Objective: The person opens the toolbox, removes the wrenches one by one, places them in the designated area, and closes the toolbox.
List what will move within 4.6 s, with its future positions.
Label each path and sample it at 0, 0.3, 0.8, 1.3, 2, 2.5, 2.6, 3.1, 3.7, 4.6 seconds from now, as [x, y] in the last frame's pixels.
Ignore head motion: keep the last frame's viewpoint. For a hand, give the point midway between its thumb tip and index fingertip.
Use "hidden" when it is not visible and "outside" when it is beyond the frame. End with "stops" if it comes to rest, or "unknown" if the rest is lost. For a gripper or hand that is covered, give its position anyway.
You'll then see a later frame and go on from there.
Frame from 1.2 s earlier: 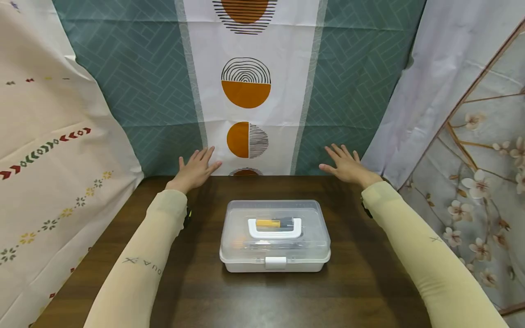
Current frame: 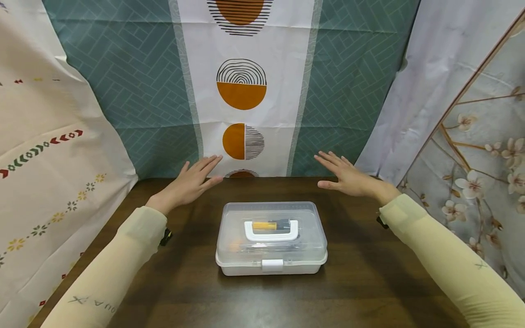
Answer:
left hand: [219, 168] [222, 175] [229, 184] [236, 196] [241, 212] unknown

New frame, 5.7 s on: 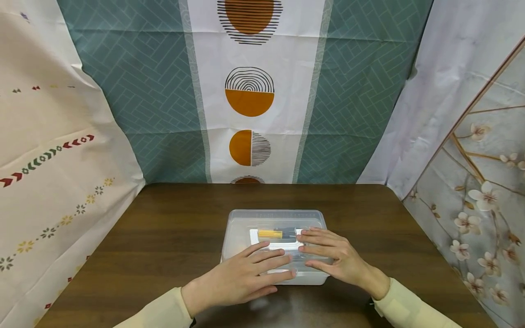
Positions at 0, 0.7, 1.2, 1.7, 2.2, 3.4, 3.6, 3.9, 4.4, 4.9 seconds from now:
left hand: [282, 283] [281, 284] [285, 290] [284, 295] [282, 295] [286, 289] [286, 291] [283, 290] stops

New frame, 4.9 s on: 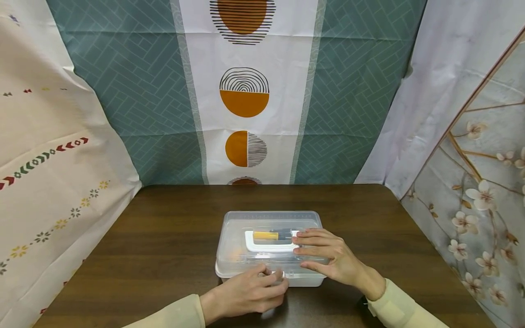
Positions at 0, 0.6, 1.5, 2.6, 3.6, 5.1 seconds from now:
left hand: [276, 293] [279, 291] [280, 294] [282, 295] [281, 294] [278, 308]

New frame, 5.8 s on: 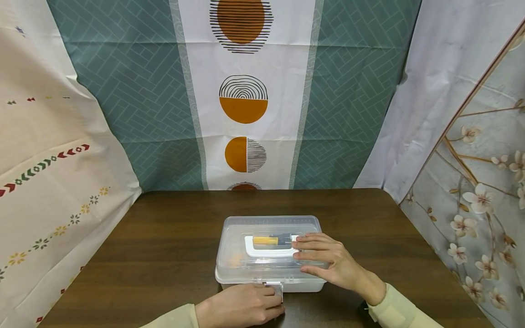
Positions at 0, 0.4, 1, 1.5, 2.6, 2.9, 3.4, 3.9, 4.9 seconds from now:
left hand: [275, 314] [274, 319] [281, 303] [261, 276] [237, 267] [237, 267] [236, 266] [236, 254] [236, 255]

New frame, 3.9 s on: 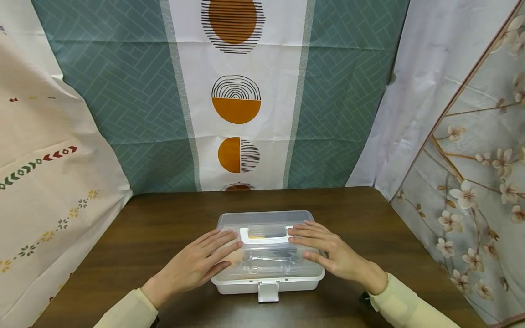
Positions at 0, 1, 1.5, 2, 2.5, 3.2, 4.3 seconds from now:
left hand: [231, 255] [232, 255] [231, 248] [229, 243] stops
right hand: [293, 247] [294, 231] [295, 227] [297, 225] [308, 220] [319, 218] [314, 237]

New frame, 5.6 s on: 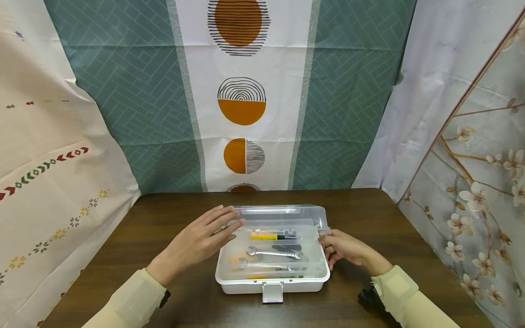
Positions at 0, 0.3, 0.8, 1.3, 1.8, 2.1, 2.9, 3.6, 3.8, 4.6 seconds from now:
white plastic toolbox with clear lid: [272, 252] [272, 251] [271, 248] [272, 246] [272, 245] [272, 243] stops
left hand: [235, 229] [236, 223] [232, 214] [232, 208] [234, 202] [233, 199] [232, 193] [219, 197] [219, 200] [219, 202]

